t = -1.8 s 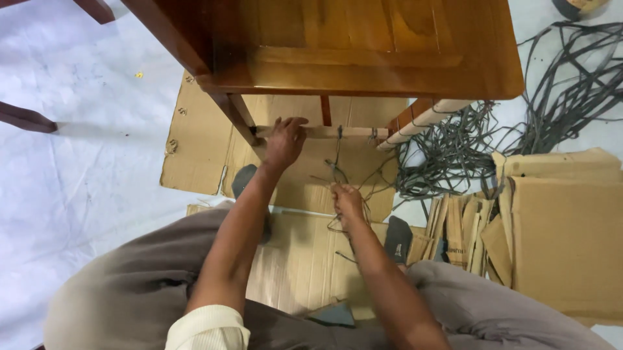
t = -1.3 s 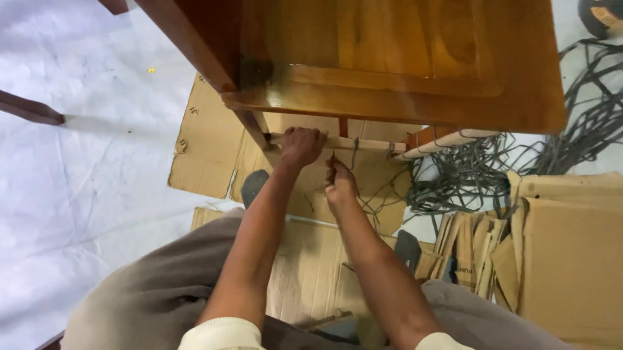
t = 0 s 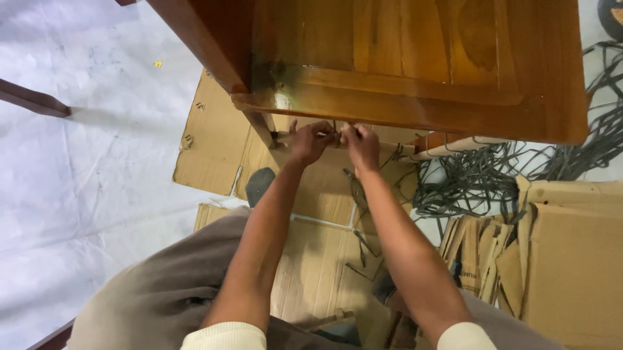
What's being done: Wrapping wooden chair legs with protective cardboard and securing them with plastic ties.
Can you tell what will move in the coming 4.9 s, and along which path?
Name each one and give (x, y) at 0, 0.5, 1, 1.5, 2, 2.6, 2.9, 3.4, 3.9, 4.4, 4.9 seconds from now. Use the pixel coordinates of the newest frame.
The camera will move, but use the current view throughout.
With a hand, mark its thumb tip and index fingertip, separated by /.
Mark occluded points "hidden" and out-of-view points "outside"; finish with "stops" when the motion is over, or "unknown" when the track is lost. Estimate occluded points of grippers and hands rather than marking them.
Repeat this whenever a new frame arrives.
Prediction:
short dark plastic tie: (335, 130) (339, 132) (339, 142) (338, 149) (338, 145) (336, 144) (336, 145) (338, 140) stops
right hand: (346, 125)/(345, 139) (350, 120)/(343, 131) (346, 157)/(339, 158) (334, 157)/(328, 154) (338, 156)/(337, 161) (339, 160)/(337, 156) (336, 161)/(334, 161) (341, 147)/(343, 144) (343, 140)/(349, 140) (345, 138)/(343, 142) (346, 136)/(344, 143)

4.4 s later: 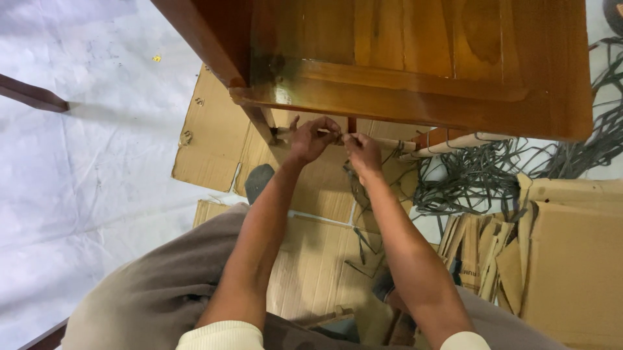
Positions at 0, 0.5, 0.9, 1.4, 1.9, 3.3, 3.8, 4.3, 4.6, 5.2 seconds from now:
left hand: (336, 135)/(337, 133) (339, 138)/(337, 137) (331, 129)/(329, 130) (327, 125)/(325, 126) (330, 129)/(329, 128) (334, 139)/(332, 139) stops
right hand: (346, 136)/(343, 140) (347, 134)/(344, 141) (345, 148)/(348, 148) (343, 152)/(345, 154) (346, 149)/(344, 148) (340, 137)/(347, 137) (338, 142)/(338, 137) stops

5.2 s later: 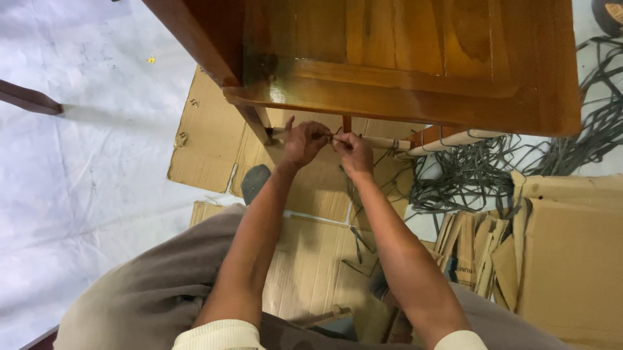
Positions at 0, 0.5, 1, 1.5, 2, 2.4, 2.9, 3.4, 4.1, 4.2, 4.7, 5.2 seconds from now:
varnished wooden chair: (383, 67) (383, 67) (383, 67) (383, 67) (383, 67) (383, 67) (383, 67) (383, 67) (395, 33) (397, 36) (377, 52) (377, 52)
flat stapled cardboard sheet: (291, 159) (291, 159) (291, 159) (291, 159) (291, 159) (291, 159) (291, 159) (291, 159) (350, 126) (354, 127) (355, 141) (355, 141)
short dark plastic tie: (332, 136) (333, 140) (334, 144) (377, 119) stops
left hand: (329, 138)/(328, 135) (326, 136)/(327, 135) (327, 136)/(328, 134) (322, 143)/(322, 124) (273, 123)/(271, 128) (246, 86)/(244, 69) (237, 78)/(239, 46) (230, 36)/(238, 10) (291, 76)/(292, 69) (295, 78)/(293, 71) (302, 110)/(291, 95) (349, 171)/(348, 172)
right hand: (334, 141)/(336, 139) (335, 151)/(337, 153) (333, 181)/(333, 178) (351, 201)/(350, 199) (428, 165)/(430, 161) (519, 136)/(519, 116) (543, 113)/(518, 107) (522, 50)/(517, 39) (555, 45)/(553, 48) (560, 45)/(557, 45) (458, 121)/(450, 127) (397, 195)/(395, 181)

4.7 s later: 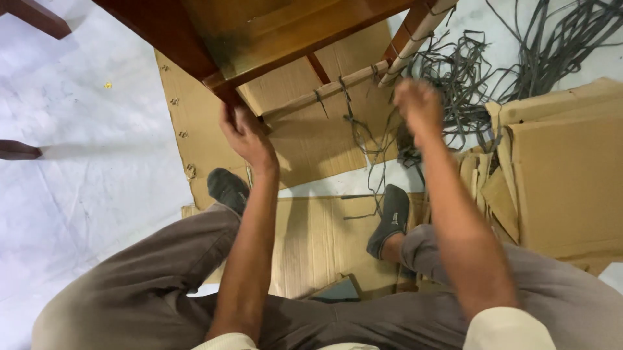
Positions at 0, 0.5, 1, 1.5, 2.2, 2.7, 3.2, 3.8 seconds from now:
short dark plastic tie: hidden (377, 186) (331, 169) (319, 172) (335, 159) (336, 152) (326, 155) (322, 158)
left hand: (240, 111)/(231, 99) (319, 160)/(321, 162) (329, 168)/(331, 173) (298, 156)/(305, 159) (301, 158)/(279, 147) (331, 144)/(339, 145) (296, 129)/(306, 127) (300, 131)/(312, 136)
right hand: (402, 83)/(398, 91) (376, 172)/(373, 160) (341, 185)/(333, 171) (338, 188)/(341, 184) (353, 165)/(352, 168) (343, 157)/(341, 152) (342, 155)/(344, 165) (329, 157)/(327, 161)

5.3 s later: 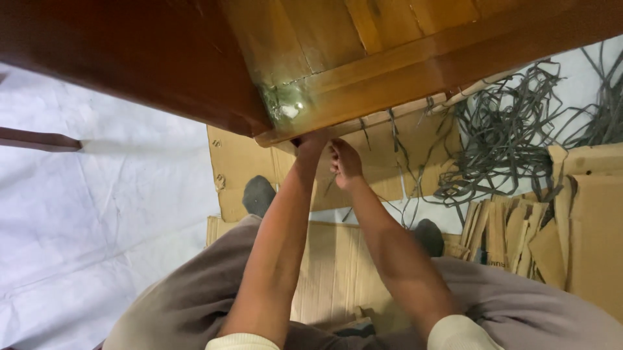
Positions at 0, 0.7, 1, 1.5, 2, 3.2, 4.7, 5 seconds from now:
left hand: (322, 125)/(317, 114) (324, 129)/(325, 123) (322, 139)/(327, 133) (325, 148)/(330, 137) (320, 147)/(323, 140) (325, 145)/(324, 136) (312, 124)/(310, 129) (313, 124)/(310, 121)
right hand: (335, 141)/(331, 143) (328, 150)/(322, 148) (328, 161)/(327, 149) (331, 155)/(327, 148) (333, 142)/(333, 136) (333, 153)/(330, 152) (328, 153)/(324, 150) (327, 155)/(324, 156)

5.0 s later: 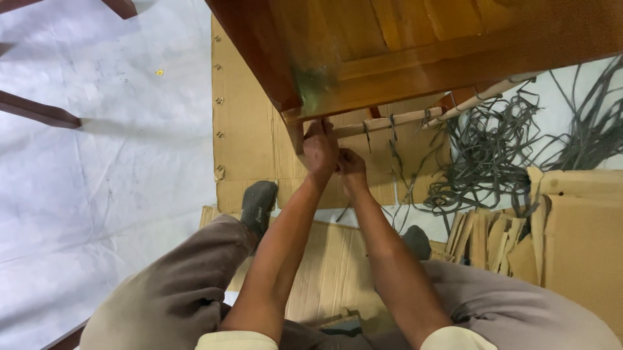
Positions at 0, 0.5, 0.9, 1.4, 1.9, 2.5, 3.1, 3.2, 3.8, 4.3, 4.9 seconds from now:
short dark plastic tie: (336, 149) (336, 156) (342, 138) (344, 135) (349, 128) (348, 130) (340, 130) (339, 131) (337, 132) (342, 132) (344, 133)
left hand: (328, 122)/(324, 119) (330, 123)/(327, 124) (341, 131)/(338, 135) (338, 128)/(341, 125) (336, 137)/(342, 129) (336, 136)/(336, 130) (336, 136)/(335, 131) (336, 136)/(335, 131) (335, 138)/(335, 131) (332, 137)/(336, 129) (340, 133)/(336, 126)
right hand: (335, 154)/(332, 155) (343, 155)/(338, 157) (347, 139)/(340, 132) (345, 136)/(341, 131) (347, 134)/(341, 135) (347, 135)/(345, 136) (344, 135)/(345, 130) (344, 135)/(344, 130) (341, 139)/(340, 133) stops

